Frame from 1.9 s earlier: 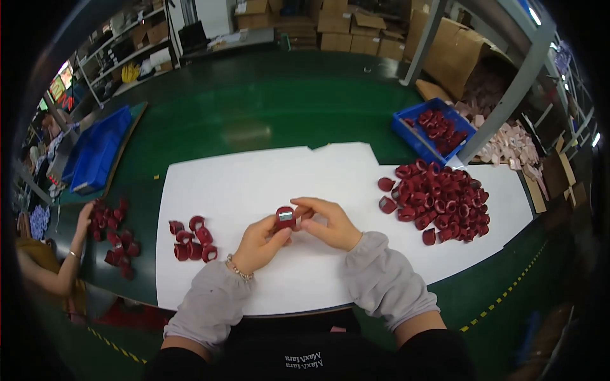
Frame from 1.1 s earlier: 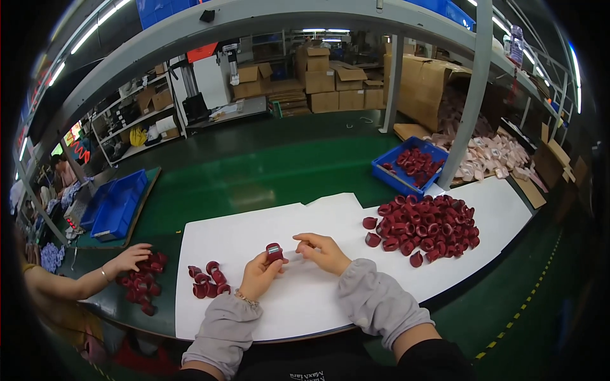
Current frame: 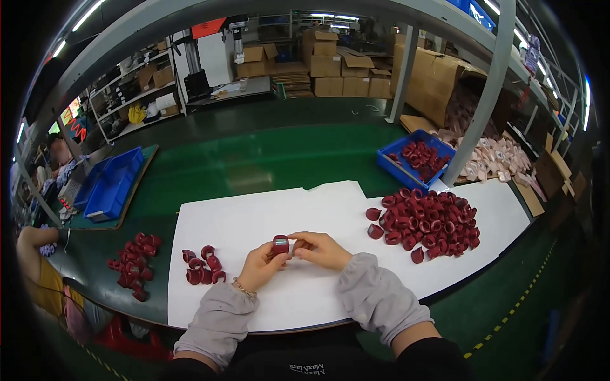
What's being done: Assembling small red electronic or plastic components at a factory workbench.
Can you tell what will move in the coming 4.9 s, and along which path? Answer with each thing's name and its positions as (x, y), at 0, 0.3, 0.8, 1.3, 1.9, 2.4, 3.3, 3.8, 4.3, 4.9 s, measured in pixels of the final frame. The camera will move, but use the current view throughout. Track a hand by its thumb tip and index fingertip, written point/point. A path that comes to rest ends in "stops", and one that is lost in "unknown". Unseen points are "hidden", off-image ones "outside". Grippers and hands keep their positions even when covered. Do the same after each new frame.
red ring-shaped digital counter: (280, 246) (283, 247) (289, 249) (289, 250) (288, 251) (288, 250) (294, 256) (295, 255) (293, 249) (293, 249)
left hand: (282, 255)/(286, 248) (284, 257)/(288, 250) (289, 262)/(293, 253) (289, 262)/(293, 255) (288, 263)/(292, 254) (287, 263)/(292, 254) (292, 269)/(297, 262) (292, 269)/(297, 260) (286, 256)/(298, 258) unknown
right hand: (297, 253)/(290, 239) (296, 252)/(289, 239) (296, 258)/(287, 243) (297, 260)/(288, 244) (298, 260)/(288, 246) (297, 261)/(288, 246) (296, 262)/(288, 251) (296, 263)/(289, 254) (295, 261)/(287, 245) (295, 262)/(287, 245)

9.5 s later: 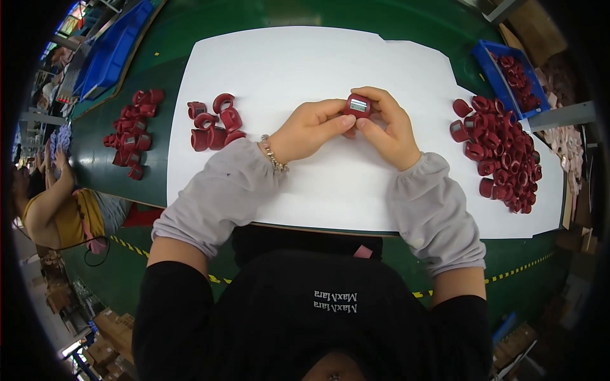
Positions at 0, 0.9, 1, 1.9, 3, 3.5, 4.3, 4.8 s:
red ring-shaped digital counter: (357, 107) (362, 80) (362, 80) (363, 83) (360, 76) (356, 71) (381, 89) (389, 97)
left hand: (350, 118)/(362, 113) (352, 91)/(364, 87) (352, 93)/(363, 88) (353, 95)/(361, 92) (347, 81)/(362, 81) (346, 78)/(361, 78) (307, 98)/(312, 85) (232, 117)/(227, 90)
right hand: (363, 123)/(355, 93) (364, 92)/(359, 64) (365, 93)/(359, 65) (366, 97)/(359, 67) (363, 91)/(354, 64) (361, 88)/(352, 60) (372, 105)/(384, 76) (378, 111)/(391, 83)

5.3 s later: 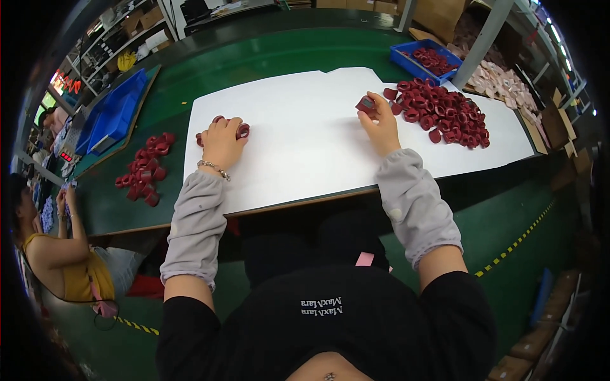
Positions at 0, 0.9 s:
red ring-shaped digital counter: (367, 106) (322, 94)
left hand: (242, 140)/(241, 123) (312, 97)/(321, 95)
right hand: (360, 115)/(367, 94) (324, 98)/(317, 85)

